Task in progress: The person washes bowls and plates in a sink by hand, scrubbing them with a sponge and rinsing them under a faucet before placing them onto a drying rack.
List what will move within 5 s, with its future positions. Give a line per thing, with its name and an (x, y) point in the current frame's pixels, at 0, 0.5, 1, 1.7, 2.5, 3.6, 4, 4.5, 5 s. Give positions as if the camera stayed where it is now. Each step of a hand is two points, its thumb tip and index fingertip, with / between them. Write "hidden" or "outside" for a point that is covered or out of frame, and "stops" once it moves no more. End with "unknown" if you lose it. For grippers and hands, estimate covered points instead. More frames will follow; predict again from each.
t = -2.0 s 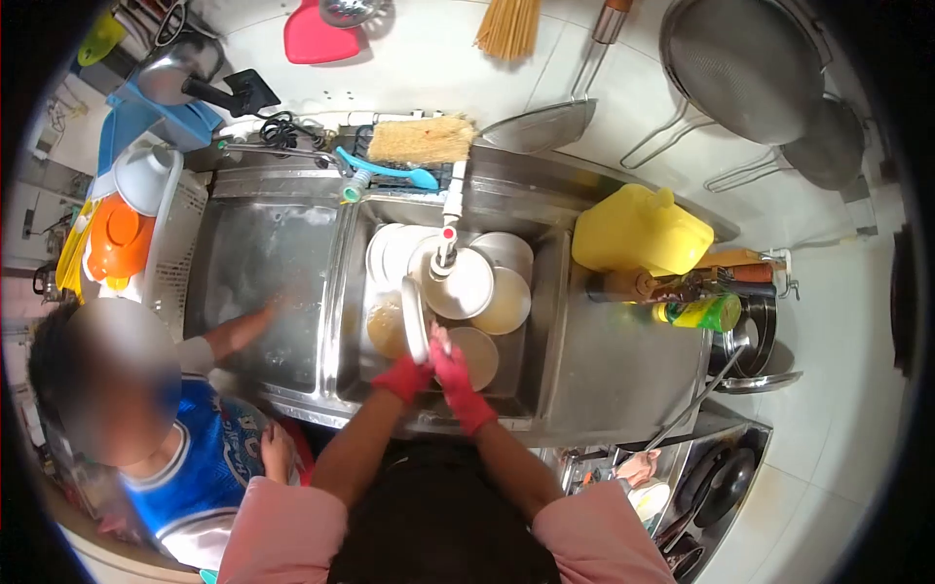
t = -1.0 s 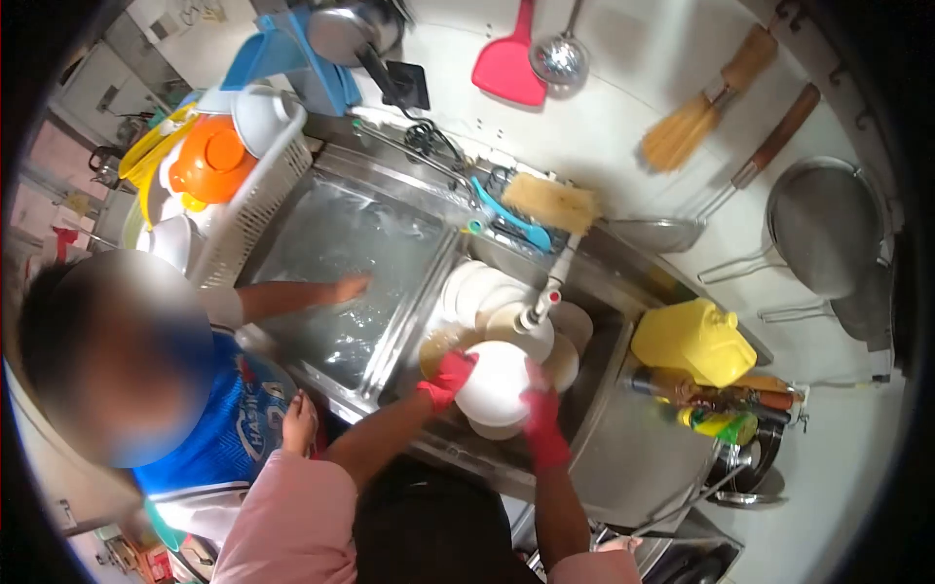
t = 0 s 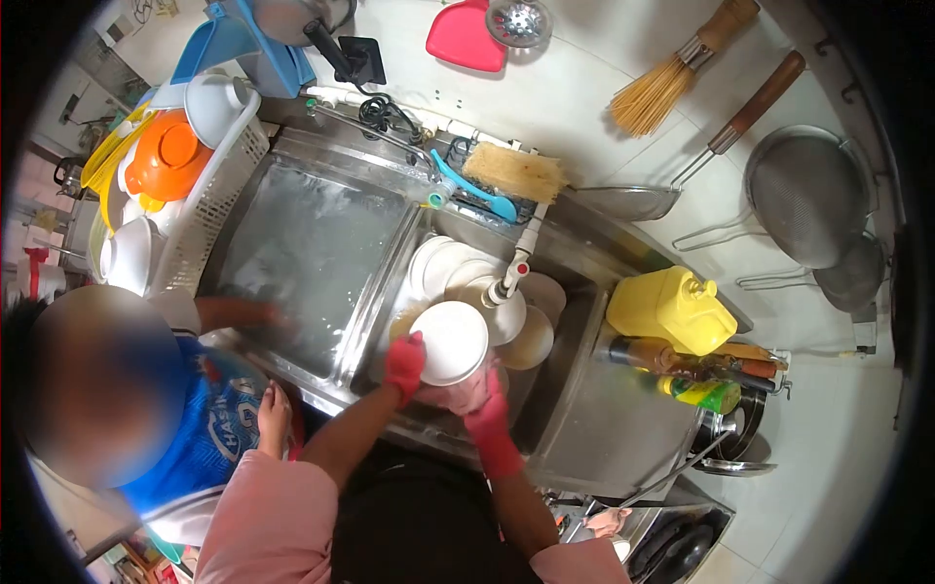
white shallow bowl: (449, 343) (458, 345) (456, 360) (327, 274) hidden hidden hidden hidden hidden
white shallow bowl: (415, 334) (415, 334) (415, 334) (415, 334) (423, 338) (451, 339) (450, 350) (464, 344) (453, 381)
pink dishcloth: (459, 394) (502, 358) (496, 363) (487, 377) (513, 393) (465, 355) (460, 334) (455, 357) (461, 319)
left hand: (418, 333)/(415, 341) (427, 345)/(428, 352) (430, 338)/(428, 339) (311, 285)/(302, 277) (404, 343)/(404, 345) (444, 340)/(438, 343) (444, 337)/(442, 331) (440, 326)/(442, 327) (462, 345)/(457, 341)
right hand: (491, 367)/(473, 352) (484, 358)/(502, 346) (484, 362)/(495, 343) (493, 361)/(498, 355) (525, 385)/(528, 377) (451, 358)/(449, 351) (448, 335)/(449, 323) (444, 354)/(445, 351) (456, 332)/(459, 308)

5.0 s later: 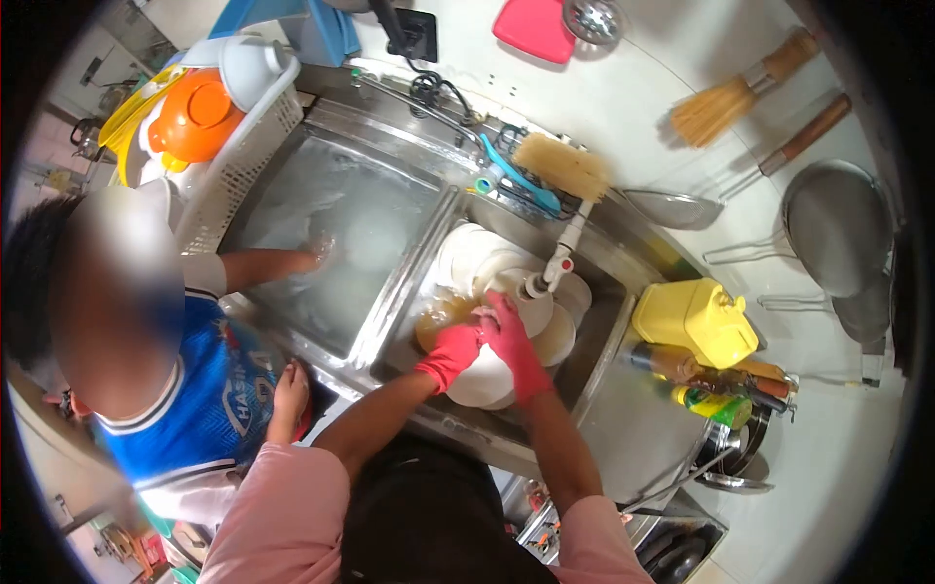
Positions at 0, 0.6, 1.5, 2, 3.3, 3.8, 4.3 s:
white shallow bowl: (479, 372) (486, 331) (500, 353) (489, 339) (369, 228) hidden hidden
pink dishcloth: (491, 310) (511, 327) (543, 354) (515, 348) (498, 372) (516, 378) (525, 395)
left hand: (490, 336)/(485, 331) (458, 328)/(456, 334) (472, 331)/(469, 338) (473, 353)/(474, 362) (362, 243)/(351, 231) (429, 332)/(425, 329) (425, 323)/(421, 315)
right hand: (485, 322)/(490, 298) (511, 361)/(518, 348) (553, 335)/(535, 322) (519, 325)/(499, 314) (507, 350)/(503, 355) (517, 363)/(519, 359) (527, 376)/(523, 376)

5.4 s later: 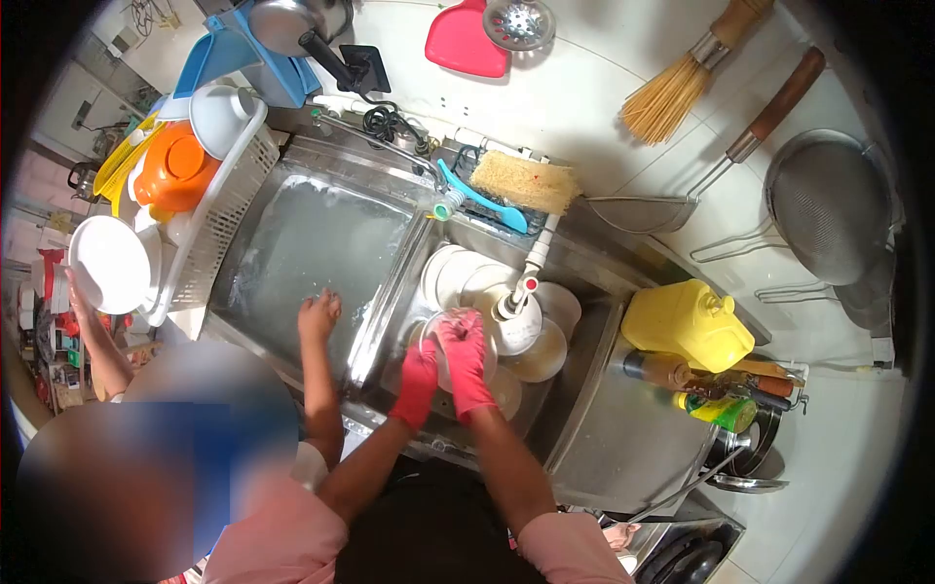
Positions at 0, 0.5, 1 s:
left hand: (423, 341)/(427, 339) (440, 351)/(439, 335) (439, 335)/(438, 325)
right hand: (452, 323)/(451, 315) (455, 337)/(456, 329) (459, 346)/(459, 337)

